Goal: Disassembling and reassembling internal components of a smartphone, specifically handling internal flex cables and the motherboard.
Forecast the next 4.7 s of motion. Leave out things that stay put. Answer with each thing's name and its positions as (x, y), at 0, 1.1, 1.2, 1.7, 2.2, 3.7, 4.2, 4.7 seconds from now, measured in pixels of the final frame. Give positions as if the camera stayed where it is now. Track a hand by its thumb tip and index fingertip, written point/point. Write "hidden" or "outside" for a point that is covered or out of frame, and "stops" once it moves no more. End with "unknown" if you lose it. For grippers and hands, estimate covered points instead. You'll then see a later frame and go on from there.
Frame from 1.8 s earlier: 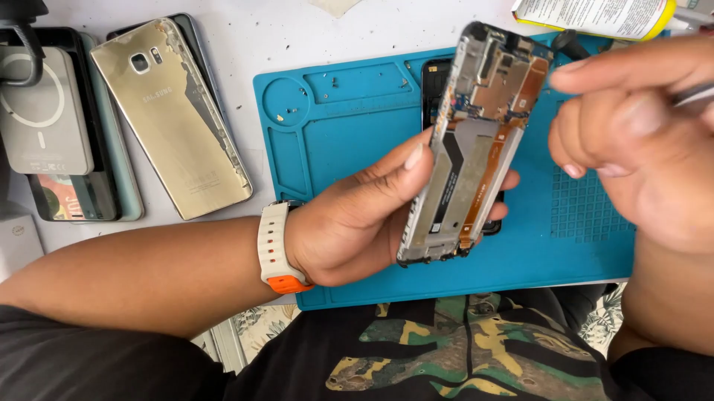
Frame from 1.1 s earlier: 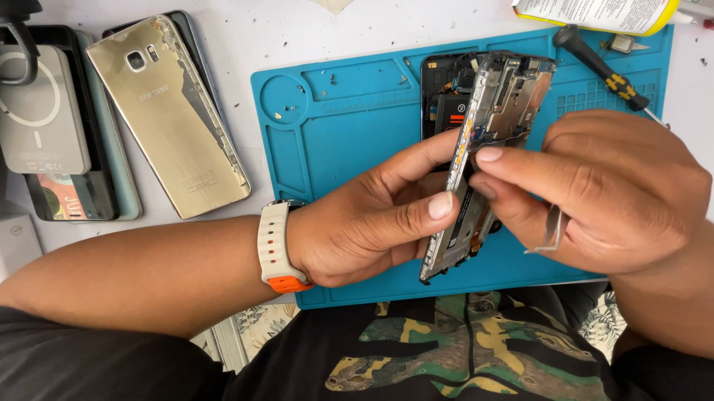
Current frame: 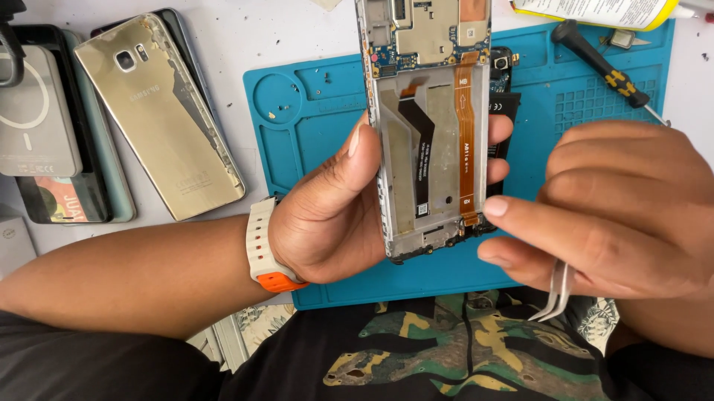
silver smartphone midframe: (432, 111) (430, 114) (430, 114) (430, 107) (415, 102) (455, 116) (464, 128) (466, 131)
orange flex cable: (465, 139) (462, 139) (465, 139) (484, 144) (546, 121) hidden hidden hidden
blue motherboard with metal shields: (430, 33) (431, 37) (431, 37) (435, 31) (414, 29) (473, 50) (493, 70) (496, 73)
curved metal tweezers: (557, 292) (568, 258) (580, 261) (615, 271) (698, 236) (684, 96) (658, 141) (706, 31)
left hand: (365, 134)/(478, 104) (365, 130)/(477, 101) (365, 130)/(475, 98) (363, 124)/(472, 94) (344, 110)/(460, 84) (365, 114)/(491, 124) (376, 125)/(497, 139) (382, 128)/(497, 141)
right hand: (491, 258)/(490, 205) (521, 199)/(526, 175) (533, 200)/(535, 171) (562, 204)/(563, 178) (630, 160)/(642, 151) (628, 93)/(617, 49) (702, 61)/(653, 100) outside/(699, 12)

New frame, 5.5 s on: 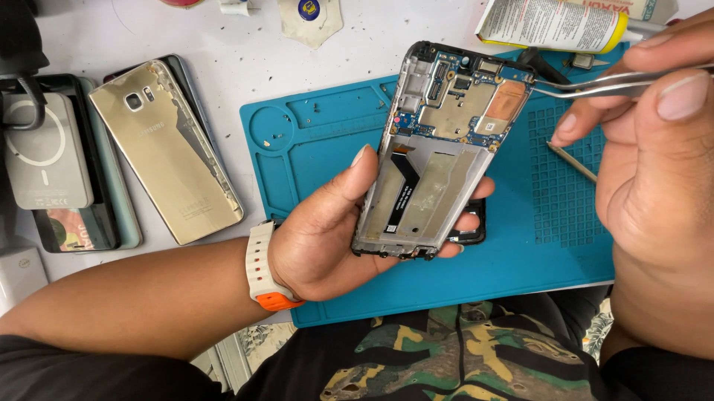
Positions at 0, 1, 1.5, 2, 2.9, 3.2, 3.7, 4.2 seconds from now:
silver smartphone midframe: (441, 154) (443, 157) (451, 162) (453, 177) (379, 115) (388, 117) (437, 146) (446, 159)
blue motherboard with metal shields: (463, 100) (468, 109) (484, 119) (493, 133) (490, 132) (471, 164) hidden hidden
curved metal tweezers: (630, 80) (621, 84) (611, 90) (613, 98) (598, 61) (560, 77) (604, 70) (629, 72)
left hand: (366, 152)/(474, 155) (367, 154)/(474, 159) (380, 158)/(475, 167) (380, 160)/(482, 183) (287, 123)/(430, 113) (298, 122)/(434, 116) (351, 139)/(467, 149) (367, 151)/(474, 167)
right hand: (680, 83)/(637, 58) (671, 80)/(631, 70) (663, 65)/(614, 69) (634, 67)/(593, 90) (586, 52)/(560, 68) (507, 98)/(503, 108) (601, 53)/(576, 67) (710, 151)/(647, 47)

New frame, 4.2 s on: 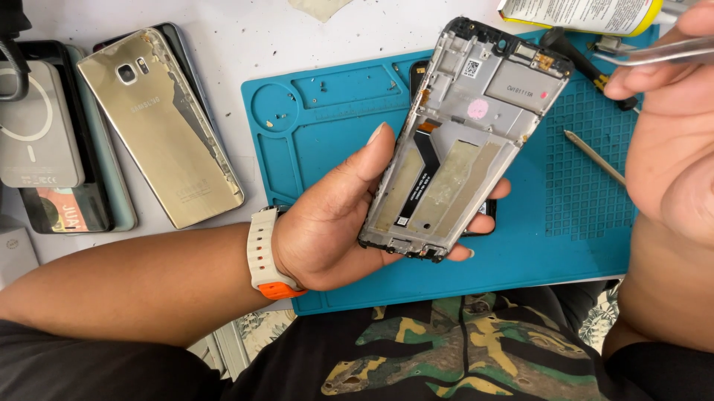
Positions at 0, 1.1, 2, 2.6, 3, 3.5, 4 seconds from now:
silver smartphone midframe: (463, 143) (477, 177) (494, 206) (461, 150) (460, 158) stops
curved metal tweezers: (664, 52) (653, 90) (636, 102) (598, 131) (570, 168) (574, 164) (571, 158)
small camera module: hidden (528, 78) (491, 159) (476, 148) (466, 142) (454, 133) (454, 134)
left hand: (379, 130)/(490, 153) (371, 133)/(502, 179) (386, 151)/(500, 226) (381, 131)/(493, 156) (390, 139)/(490, 167) stops
right hand: outside/(684, 26) (711, 76)/(667, 38) (703, 89)/(658, 46) (569, 159)/(597, 113) (512, 170)/(541, 154) (521, 167)/(548, 153) (535, 171)/(556, 155)

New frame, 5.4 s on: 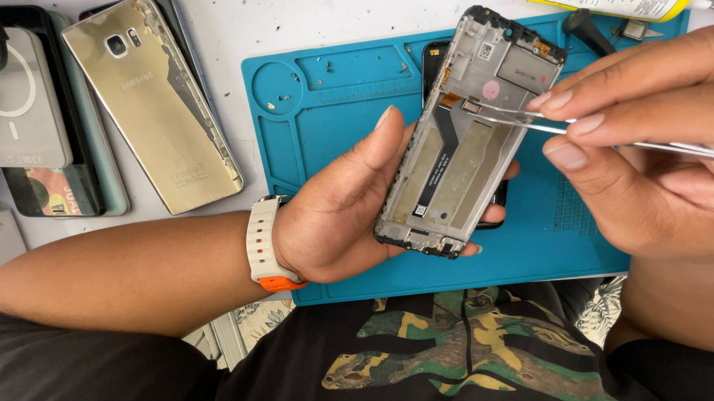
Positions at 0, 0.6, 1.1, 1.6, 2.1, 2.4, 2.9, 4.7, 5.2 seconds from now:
silver smartphone midframe: (469, 134) (392, 70) (401, 75) (408, 82) (448, 98) (479, 122) (495, 143) hidden hidden
curved metal tweezers: (602, 134) (640, 71) (632, 63) (633, 47) (694, 44) (658, 39) (686, 47) hidden hidden
small camera module: (471, 107) (507, 61) (504, 68) (501, 73) hidden hidden hidden hidden hidden
black phone back housing with battery: (435, 72) (435, 72) (435, 72) (435, 72) (435, 72) (435, 72) (435, 72) (435, 72) (465, 176)
left hand: (390, 117)/(500, 133) (294, 78)/(433, 53) (315, 76)/(445, 59) (329, 79)/(453, 66) (383, 108)/(488, 101) (426, 144)/(491, 106) (433, 171)/(483, 137) (419, 233)/(420, 171) (412, 238)/(421, 169)
right hand: (558, 149)/(578, 132) (584, 69)/(606, 52) (564, 66)/(592, 37) (590, 51)/(611, 28) (656, 42)/(600, 38) (572, 73)/(581, 22) (570, 78)/(595, 25) unknown

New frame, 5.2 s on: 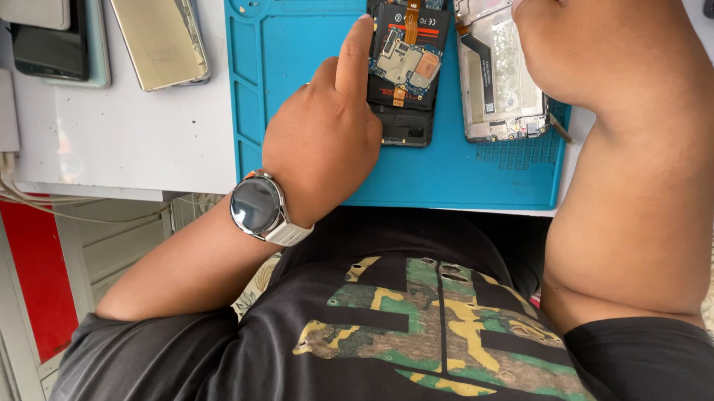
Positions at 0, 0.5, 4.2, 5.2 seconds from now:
silver smartphone midframe: hidden (471, 54) outside outside
blue motherboard with metal shields: (406, 65) (406, 65) (363, 58) (363, 36)
black phone back housing with battery: (406, 58) (368, 61) (362, 24) (362, 24)
left hand: (355, 110)/(362, 24) (323, 115)/(328, 25) (377, 68)/(354, 18) (377, 60)/(358, 28)

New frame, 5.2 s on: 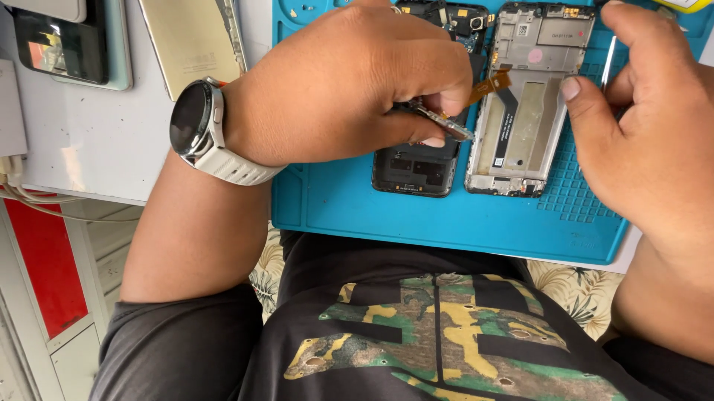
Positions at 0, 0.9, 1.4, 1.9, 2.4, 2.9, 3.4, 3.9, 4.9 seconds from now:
orange flex cable: (480, 91) (464, 124) (446, 119) (561, 113) (567, 139) (559, 150) (627, 126) (583, 135) (587, 212)
blue motherboard with metal shields: (441, 119) (525, 38) (526, 20) (527, 6) outside outside (549, 23) (563, 14) (582, 130)
left hand: (446, 133)/(436, 110) (498, 56)/(499, 51) unknown
right hand: (577, 76)/(610, 10) (501, 150)/(512, 100) (494, 135)/(498, 133) (624, 79)/(640, 60) (622, 86)/(666, 35) (634, 96)/(678, 46) outside/(681, 129) (640, 101)/(652, 76) (626, 163)/(652, 141)

